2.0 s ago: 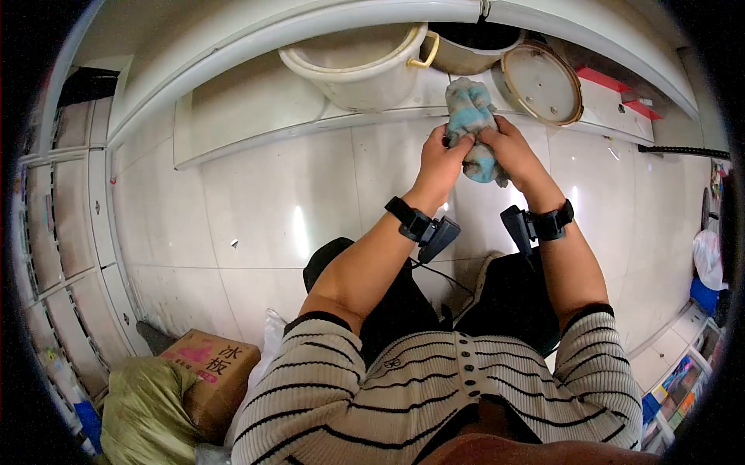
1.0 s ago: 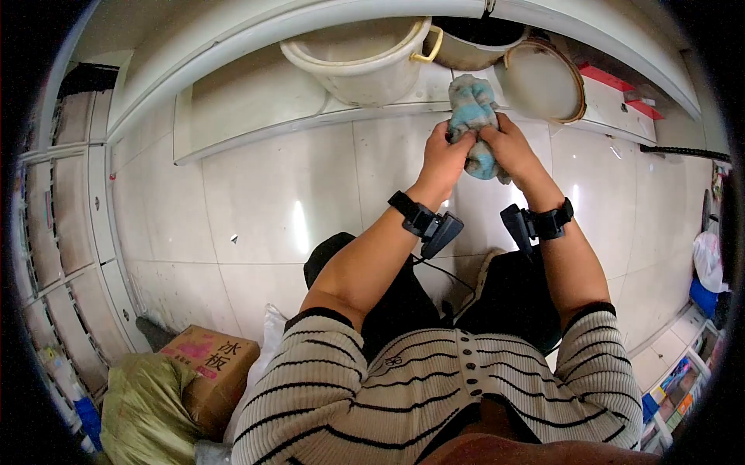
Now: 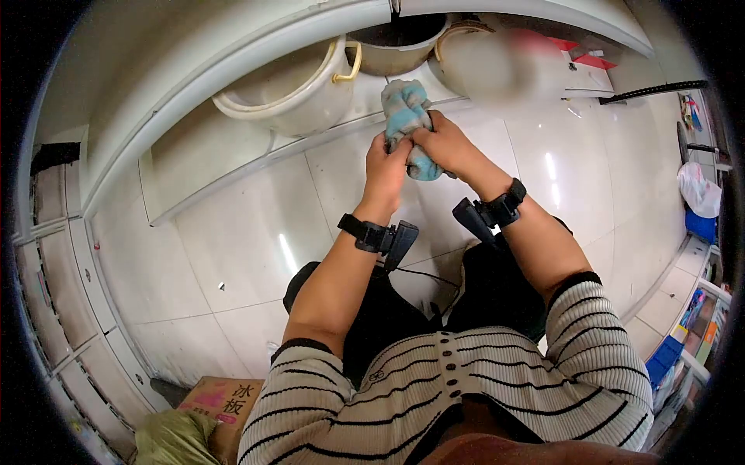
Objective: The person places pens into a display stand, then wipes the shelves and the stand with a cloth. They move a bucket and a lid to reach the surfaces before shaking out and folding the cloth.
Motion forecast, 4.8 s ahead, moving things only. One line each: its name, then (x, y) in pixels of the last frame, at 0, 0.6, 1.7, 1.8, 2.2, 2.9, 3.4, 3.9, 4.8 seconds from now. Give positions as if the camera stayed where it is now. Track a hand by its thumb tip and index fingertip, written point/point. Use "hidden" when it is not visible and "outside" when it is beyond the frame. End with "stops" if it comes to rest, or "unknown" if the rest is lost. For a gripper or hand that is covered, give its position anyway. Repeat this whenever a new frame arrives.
blue and gray striped cloth: (409, 122) (406, 120) outside outside outside outside outside outside (273, 33)
left hand: (408, 137)/(404, 132) (404, 136)/(403, 130) (379, 122)/(391, 105) (377, 123)/(391, 107) (366, 126)/(385, 114) (343, 143)/(362, 128) (315, 159)/(332, 141) (324, 154)/(340, 136) (344, 181)/(350, 158)
right hand: (411, 131)/(425, 119) (411, 131)/(425, 119) outside outside outside outside outside (243, 7)/(219, 12) (353, 28)/outside

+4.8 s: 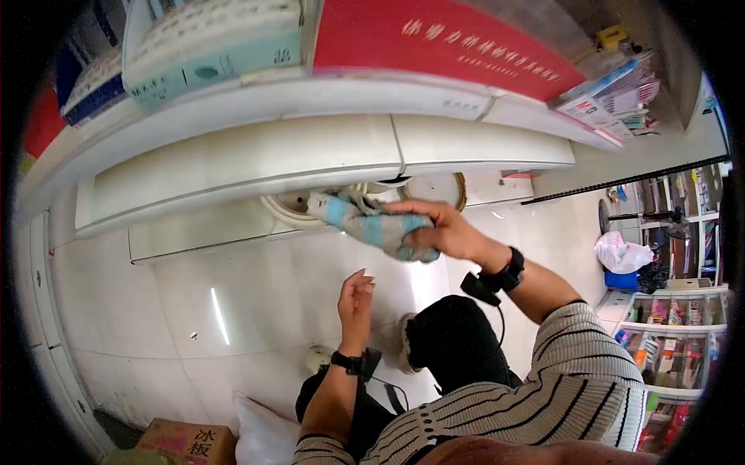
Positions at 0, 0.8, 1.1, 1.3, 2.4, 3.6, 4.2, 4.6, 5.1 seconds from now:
blue and gray striped cloth: (372, 224) (695, 251) hidden hidden (694, 344) (684, 334) (680, 341) (678, 356) (674, 343)
left hand: (368, 286)/(365, 271) (700, 275)/(693, 268) unknown
right hand: (409, 240)/(383, 208) (703, 261)/(692, 249) unknown

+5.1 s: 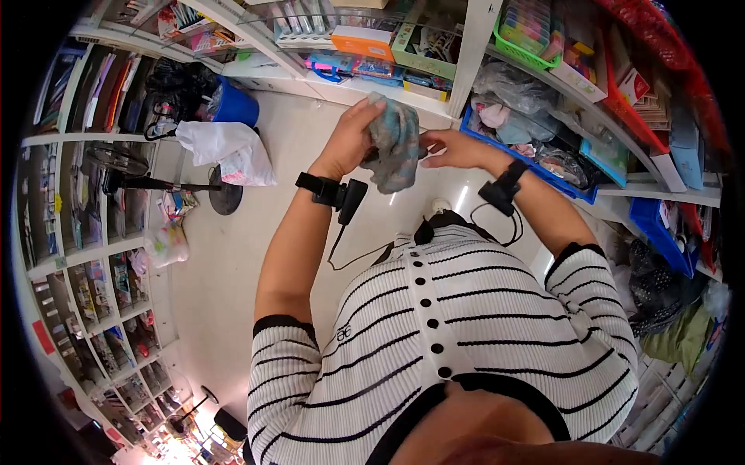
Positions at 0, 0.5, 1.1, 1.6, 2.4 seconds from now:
blue and gray striped cloth: (392, 142) (395, 97) (347, 39) outside (259, 8)
left hand: (380, 103)/(392, 101) (345, 92)/(346, 84) (304, 24)/(306, 15) (226, 6)/outside (252, 31)/(252, 11)
right hand: (425, 160)/(418, 145) (439, 90)/(443, 78) (396, 37)/(405, 31) outside (273, 22)/(264, 11)

